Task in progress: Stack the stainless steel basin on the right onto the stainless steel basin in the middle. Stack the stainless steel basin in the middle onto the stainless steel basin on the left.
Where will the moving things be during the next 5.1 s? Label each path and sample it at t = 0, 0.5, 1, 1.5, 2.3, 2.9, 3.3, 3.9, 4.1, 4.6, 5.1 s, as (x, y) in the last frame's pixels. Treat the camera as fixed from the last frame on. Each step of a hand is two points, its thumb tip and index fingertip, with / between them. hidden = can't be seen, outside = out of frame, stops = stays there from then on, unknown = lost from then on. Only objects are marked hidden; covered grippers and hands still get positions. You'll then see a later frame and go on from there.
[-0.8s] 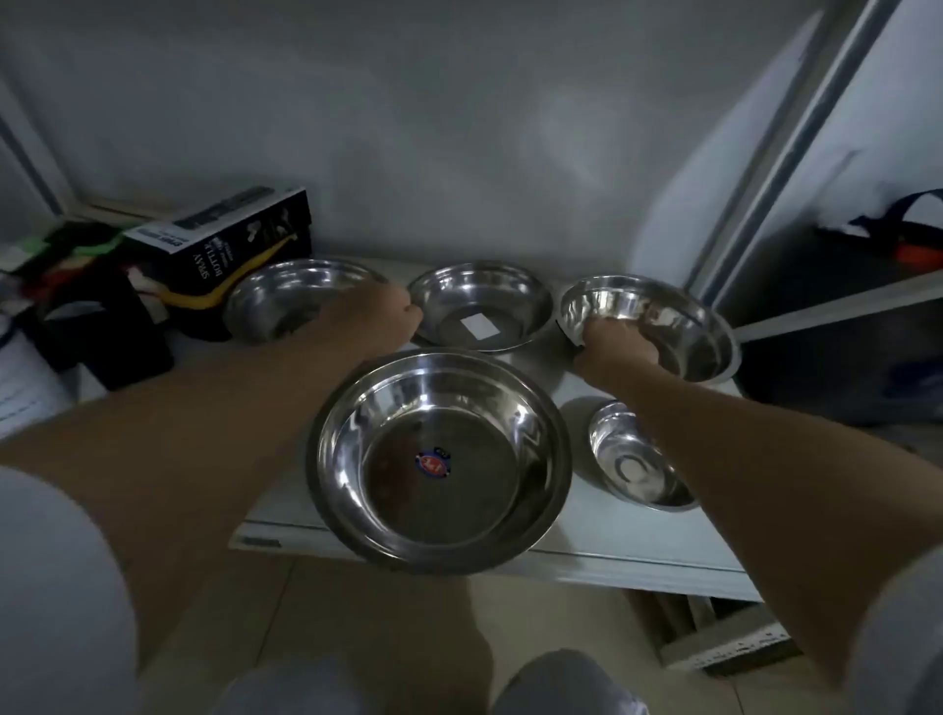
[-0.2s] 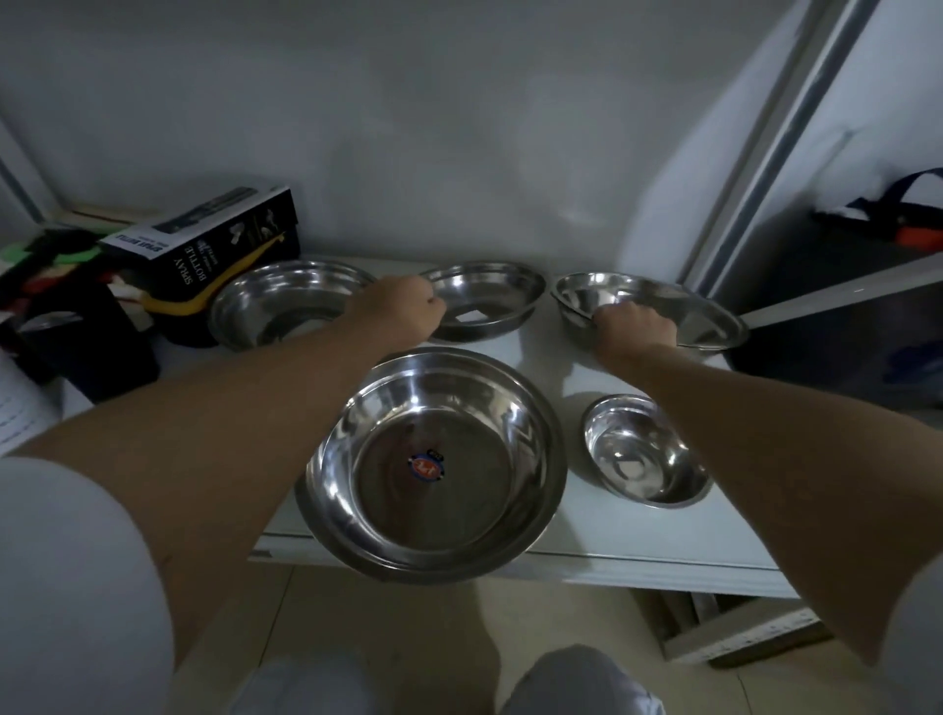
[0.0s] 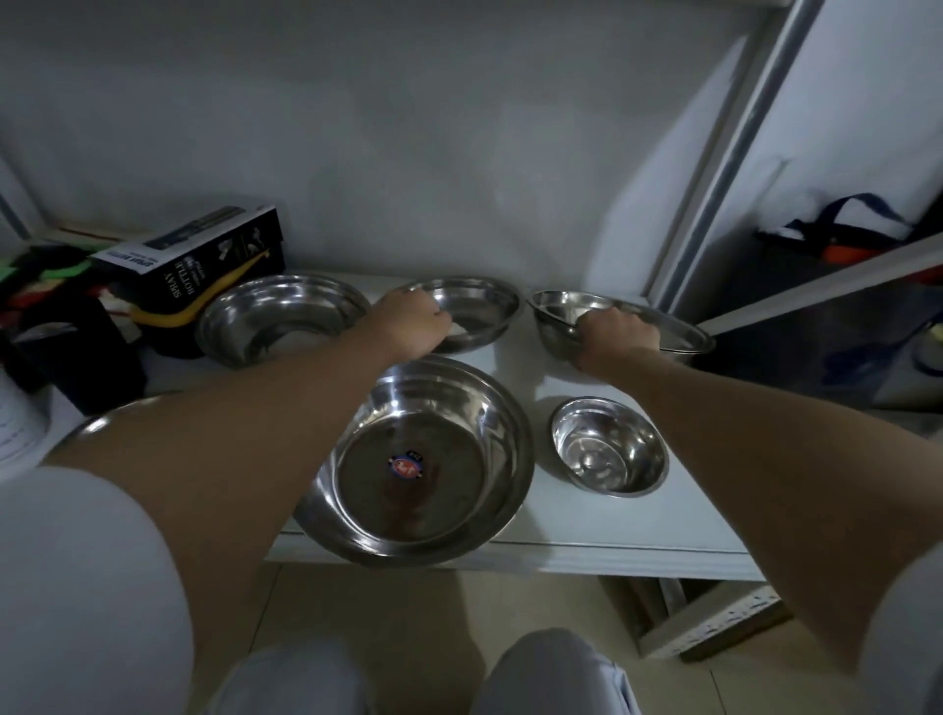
large stainless steel basin: (620, 326) (551, 282) (399, 374) (400, 441) (407, 459) stops
steel basin with white label: (463, 313) (460, 337) (454, 332) (447, 327) (447, 327) (446, 320) (469, 260) (380, 295) (381, 300) (384, 303) (385, 313)
medium stainless steel basin: (283, 320) (283, 320) (283, 320) (283, 320) (283, 320) (288, 325) (346, 319) (386, 351) (386, 356) (390, 352) hidden
left hand: (439, 314)/(430, 335) (457, 284)/(451, 324) (313, 386)/(313, 370) (292, 408)/(281, 427) (327, 370)/(318, 385) (266, 353)/(206, 333) (308, 346)/(286, 346) (317, 314)/(309, 322) (316, 329)/(306, 330) (329, 308)/(297, 310) (323, 325)/(304, 321)
right hand: (571, 342)/(585, 331) (553, 337)/(530, 319) (467, 339)/(485, 296) (496, 396)/(498, 387) (498, 365)/(506, 368) (496, 354)/(493, 354) (514, 305)/(519, 294) (438, 307)/(444, 308) (433, 317)/(449, 320) (447, 314)/(451, 318) (447, 314)/(452, 314)

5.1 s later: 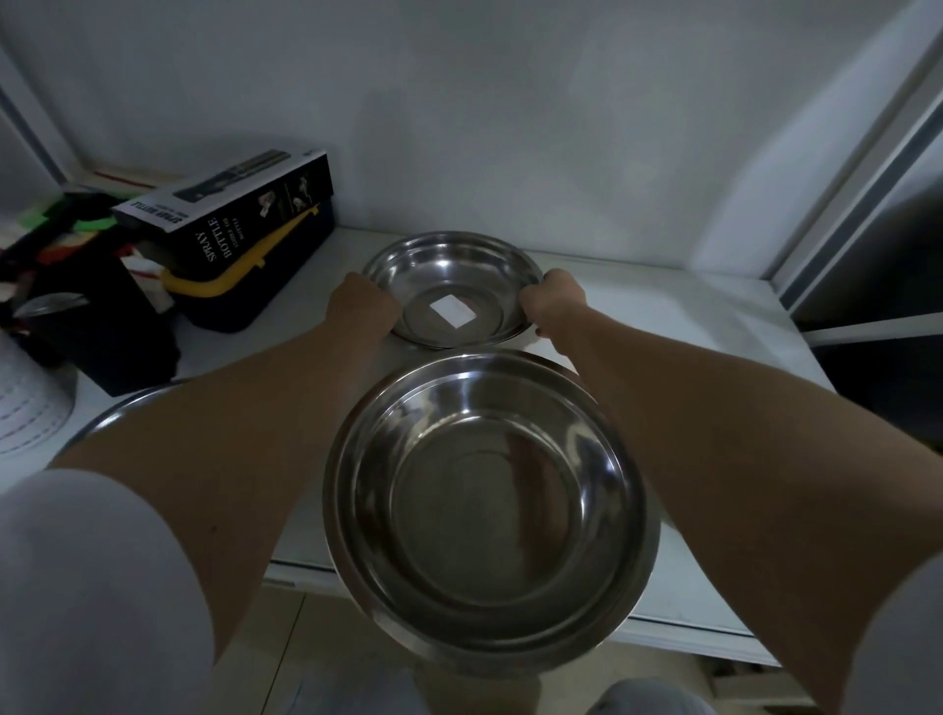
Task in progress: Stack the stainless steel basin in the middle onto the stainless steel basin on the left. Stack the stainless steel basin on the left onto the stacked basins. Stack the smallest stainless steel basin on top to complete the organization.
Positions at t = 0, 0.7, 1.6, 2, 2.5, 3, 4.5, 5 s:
steel basin with white label: (452, 290) (481, 273) (270, 517) (477, 429) (477, 429) (477, 429) hidden hidden
small steel basin with red sticker: (118, 413) (118, 413) (118, 413) (85, 504) (145, 484) (102, 505) (571, 687) outside
smallest stainless steel basin: (704, 520) (704, 520) (704, 520) (704, 520) (704, 520) (704, 520) (704, 520) (753, 498)
left hand: (378, 302)/(356, 295) (375, 264)/(351, 262) (101, 512)/(80, 541) outside (41, 492)/(60, 487) (15, 482)/(38, 477) (492, 424)/(484, 421) (687, 440)/(679, 431)
right hand: (529, 295)/(533, 295) (583, 271)/(610, 266) (375, 439)/(402, 406) (141, 441)/(172, 419) (175, 444)/(182, 443) (171, 458)/(191, 438) (659, 428)/(656, 427) (820, 494)/(815, 489)

